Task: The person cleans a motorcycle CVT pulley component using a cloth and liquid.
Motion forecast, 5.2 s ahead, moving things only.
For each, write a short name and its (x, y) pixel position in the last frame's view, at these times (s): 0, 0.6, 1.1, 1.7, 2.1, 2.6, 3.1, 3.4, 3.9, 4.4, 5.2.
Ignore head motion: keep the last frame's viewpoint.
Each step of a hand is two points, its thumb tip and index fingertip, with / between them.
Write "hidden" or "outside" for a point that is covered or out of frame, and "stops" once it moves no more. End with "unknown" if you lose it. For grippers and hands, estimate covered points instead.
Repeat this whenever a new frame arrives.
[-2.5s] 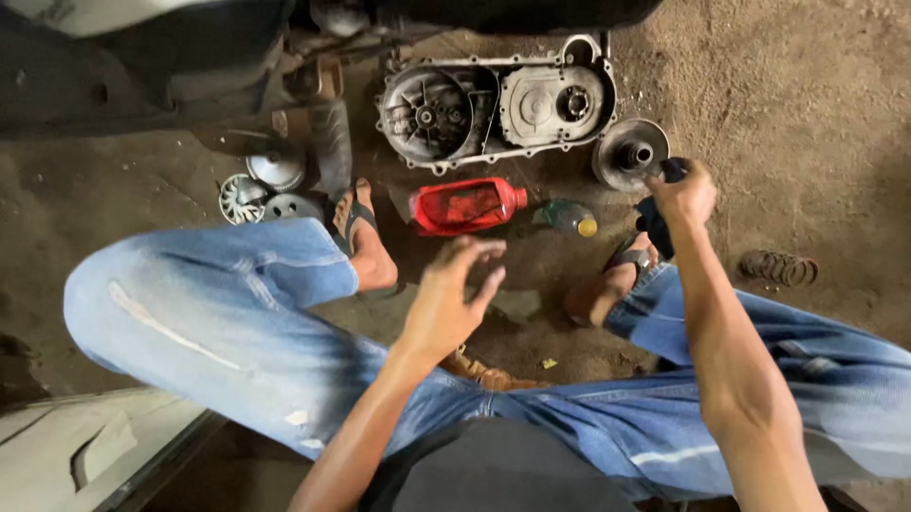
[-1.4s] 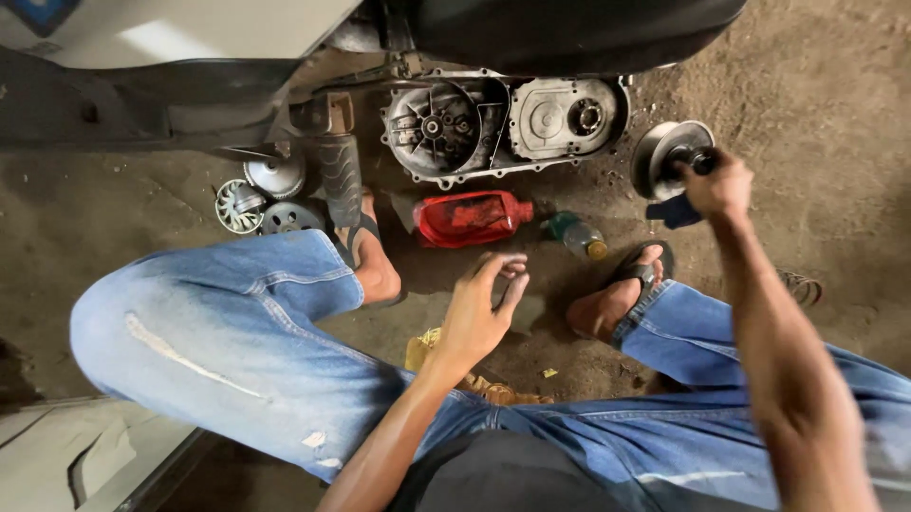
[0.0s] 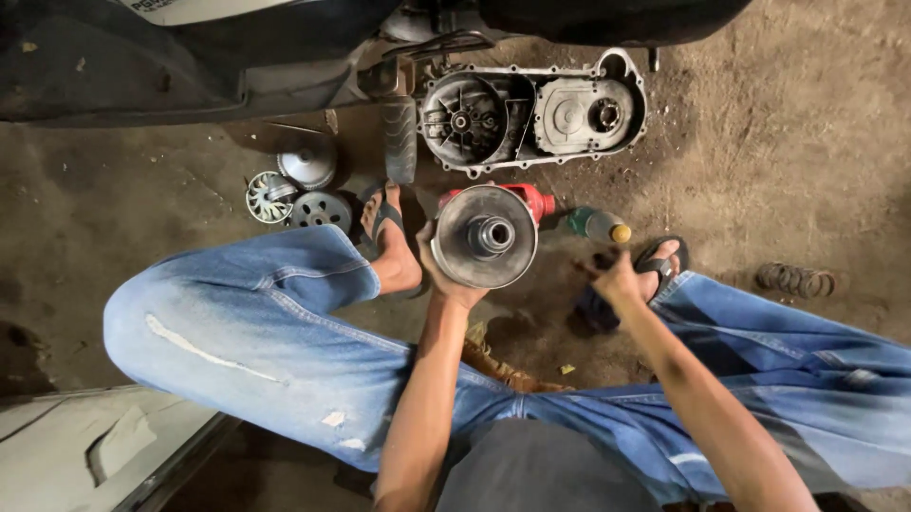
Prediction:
metal CVT pulley with central hub: (485, 236) (498, 243) (485, 225) (483, 217) (490, 223) (485, 214) (499, 217) (498, 207) (493, 213) (487, 207) (499, 204)
dark cloth rag: (598, 303) (582, 273) (597, 300) (630, 340) (617, 341) (651, 336) (635, 334) (657, 330) (656, 334) (622, 271) (614, 286)
plastic bottle with yellow cap: (598, 225) (603, 225) (568, 240) (547, 284) (537, 277) (554, 280) (535, 273) (563, 266) (566, 273) (603, 212) (638, 190)
left hand: (421, 220)/(462, 192) (444, 221)/(495, 204) (438, 211)/(482, 192) (428, 204)/(476, 176) (440, 206)/(484, 180) (438, 205)/(481, 180) (451, 234)/(485, 212) (446, 249)/(477, 228) (439, 264)/(466, 245) (428, 270)/(451, 254) (447, 185)/(464, 174)
right hand: (578, 261)/(603, 247) (625, 225)/(610, 216) (566, 276)/(579, 240) (564, 325)/(580, 287) (550, 323)/(568, 285) (572, 318)/(584, 284) (553, 314)/(565, 283) (582, 309)/(594, 280) (572, 311)/(593, 288) (599, 252)/(609, 233) (592, 250)/(600, 241)

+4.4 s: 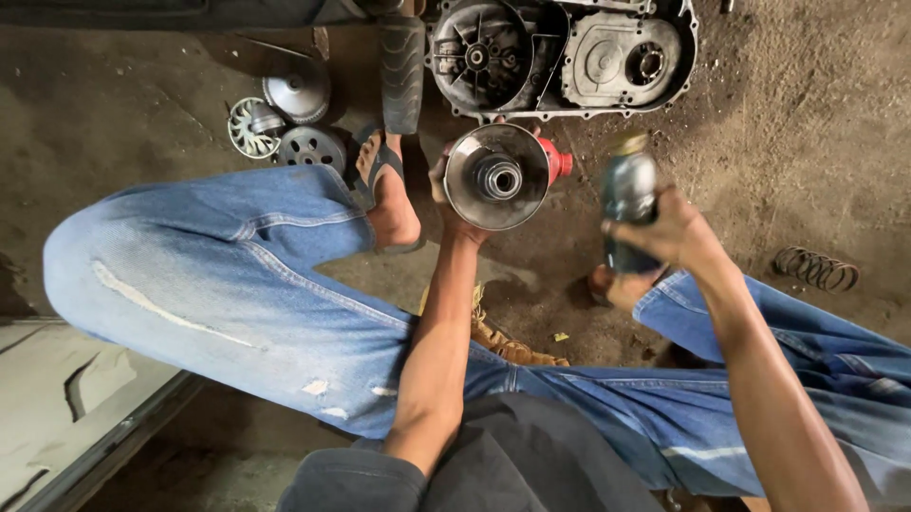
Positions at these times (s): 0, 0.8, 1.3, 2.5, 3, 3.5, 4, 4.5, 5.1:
metal CVT pulley with central hub: (497, 176) (512, 175) (541, 171) (556, 170) (551, 165) (535, 159) (529, 164) (538, 177) (550, 185)
dark cloth rag: (633, 260) (620, 273) (604, 237) (638, 180) (673, 144) (620, 179) (584, 211) (616, 200) (614, 230)
plastic bottle with yellow cap: (629, 199) (676, 182) stops
left hand: (426, 240)/(453, 224) (456, 149)/(477, 138) (464, 140)/(480, 133) (538, 241)/(521, 106) (553, 191)/(502, 124) (547, 179)/(495, 123) (538, 185)/(501, 136) (546, 198)/(518, 134) (562, 212)/(527, 134)
right hand: (612, 238)/(625, 218) (602, 232)/(612, 223) (595, 184)/(597, 159) (601, 185)/(613, 107) (653, 176)/(650, 152) (600, 211)/(594, 192) (569, 236)/(567, 210) (599, 208)/(596, 169) (602, 215)/(612, 192)

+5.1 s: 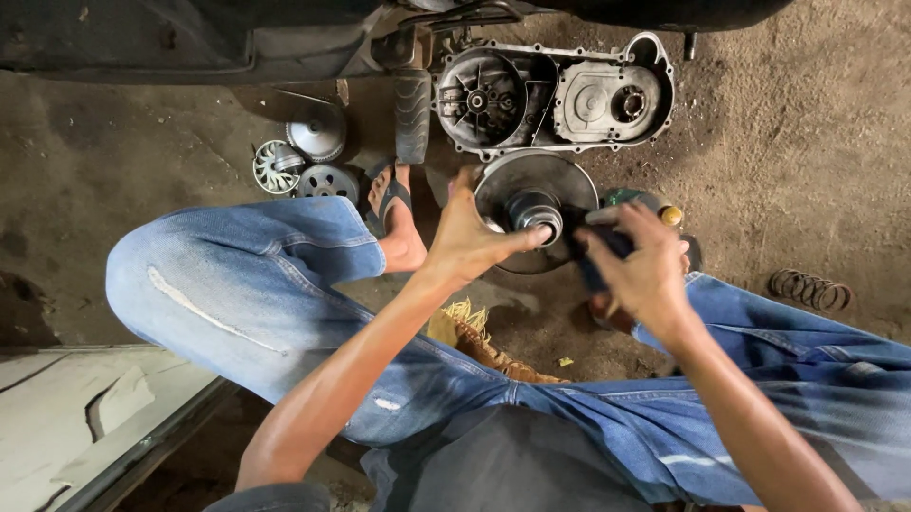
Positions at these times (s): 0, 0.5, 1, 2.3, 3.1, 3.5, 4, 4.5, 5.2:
metal CVT pulley with central hub: (535, 210) (528, 202) (529, 208) (520, 198) (515, 193) (532, 209) (546, 222) stops
dark cloth rag: (598, 250) (575, 263) (608, 230) (568, 230) (616, 242) (581, 263) (604, 257) (596, 259) (610, 230)
left hand: (546, 235)/(514, 166) (537, 222)/(512, 163) (539, 226)/(503, 162) (532, 221)/(502, 155) (526, 216)/(494, 154) (544, 227)/(509, 155) (562, 249)/(541, 175) (562, 250)/(527, 166) (563, 248)/(519, 174)
right hand: (586, 237)/(595, 216) (569, 254)/(579, 237) (604, 221)/(627, 197) (561, 270)/(562, 247) (611, 239)/(640, 202) (569, 254)/(595, 226) (597, 216)/(627, 201) (583, 245)/(616, 223) (598, 221)/(629, 204)

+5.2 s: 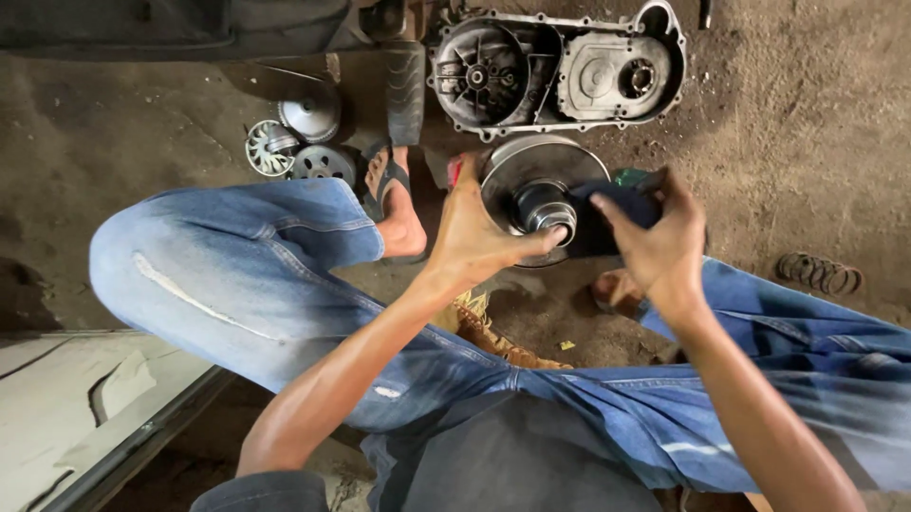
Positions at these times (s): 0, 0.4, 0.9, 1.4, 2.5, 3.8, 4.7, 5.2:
metal CVT pulley with central hub: (544, 201) (548, 209) (551, 220) (559, 218) (580, 257) (572, 174) (557, 183) (551, 188)
dark cloth rag: (609, 213) (617, 216) (614, 226) (625, 234) (606, 219) (603, 239) (596, 239) (621, 202)
left hand: (558, 232)/(513, 155) (561, 240)/(520, 155) (561, 255)/(532, 171) (565, 260)/(540, 168) (587, 290)/(566, 195) (558, 226)/(522, 152) (563, 218)/(517, 147) (560, 218)/(513, 147)
right hand: (596, 204)/(629, 186) (598, 211)/(615, 192) (595, 230)/(611, 211) (604, 228)/(625, 199) (588, 219)/(617, 183) (600, 208)/(602, 180) (593, 229)/(628, 173) (608, 191)/(667, 136)

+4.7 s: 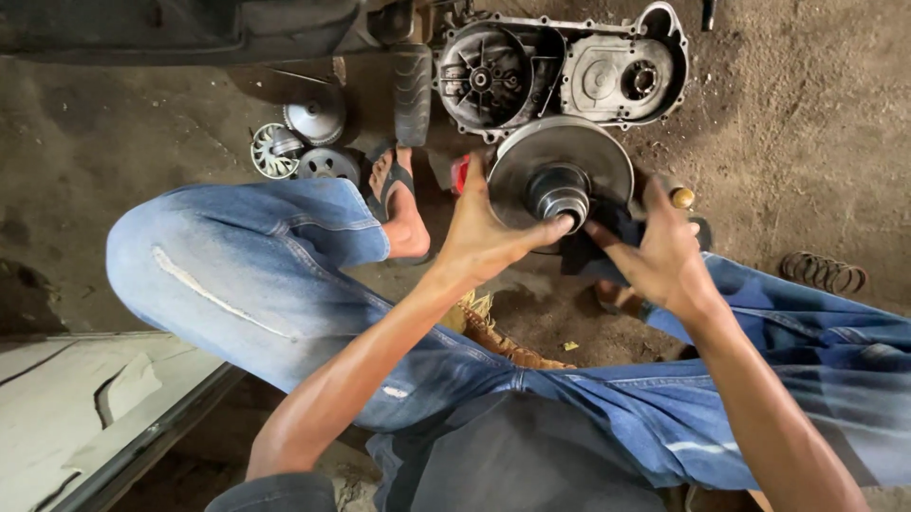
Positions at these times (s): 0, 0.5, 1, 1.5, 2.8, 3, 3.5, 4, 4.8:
metal CVT pulley with central hub: (559, 186) (554, 192) (557, 194) (552, 203) (532, 180) (536, 181) (537, 179) (535, 184) (542, 185)
dark cloth rag: (598, 242) (623, 206) (603, 243) (643, 206) (567, 240) (596, 213) (570, 240) (594, 209) (601, 208)
left hand: (565, 221)/(519, 151) (563, 221)/(515, 152) (568, 225)/(520, 148) (564, 234)/(515, 154) (545, 211)/(495, 140) (549, 211)/(495, 136) (553, 210)/(500, 132) (547, 214)/(491, 137) (555, 215)/(513, 135)
right hand: (595, 232)/(630, 176) (610, 195)/(668, 140) (588, 239)/(631, 190) (626, 199)/(655, 171) (577, 279)/(562, 241) (595, 252)/(581, 201) (561, 275)/(566, 227) (587, 251)/(587, 216) (587, 249)/(587, 207)

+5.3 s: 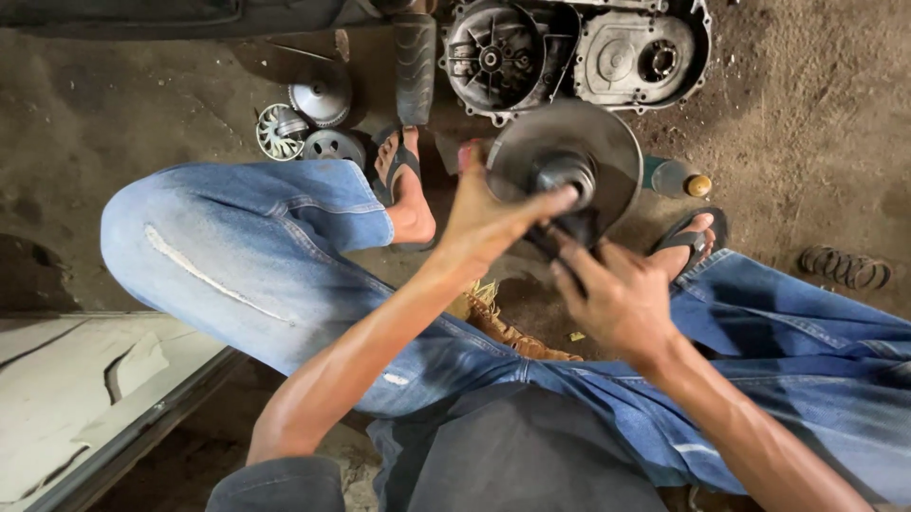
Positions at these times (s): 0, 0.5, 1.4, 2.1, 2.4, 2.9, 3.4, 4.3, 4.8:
metal CVT pulley with central hub: (564, 171) (576, 174) (554, 153) (553, 148) (557, 150) (565, 148) (553, 155) stops
dark cloth rag: (567, 235) (552, 245) (566, 222) (609, 197) (566, 223) (577, 223) (561, 238) (635, 184) (630, 216)
left hand: (570, 200)/(525, 141) (586, 196)/(544, 143) (554, 175)/(510, 133) (559, 174)/(509, 125) (566, 179)/(504, 129) (571, 178)/(512, 123) (561, 176)/(503, 127) (554, 175)/(476, 132) (572, 180)/(496, 125)
right hand: (561, 269)/(561, 236) (545, 273)/(537, 237) (557, 252)/(554, 210) (594, 240)/(589, 193) (548, 255)/(543, 211) (569, 260)/(555, 216) (550, 281)/(550, 222) (615, 233)/(643, 184) (605, 234)/(617, 208)

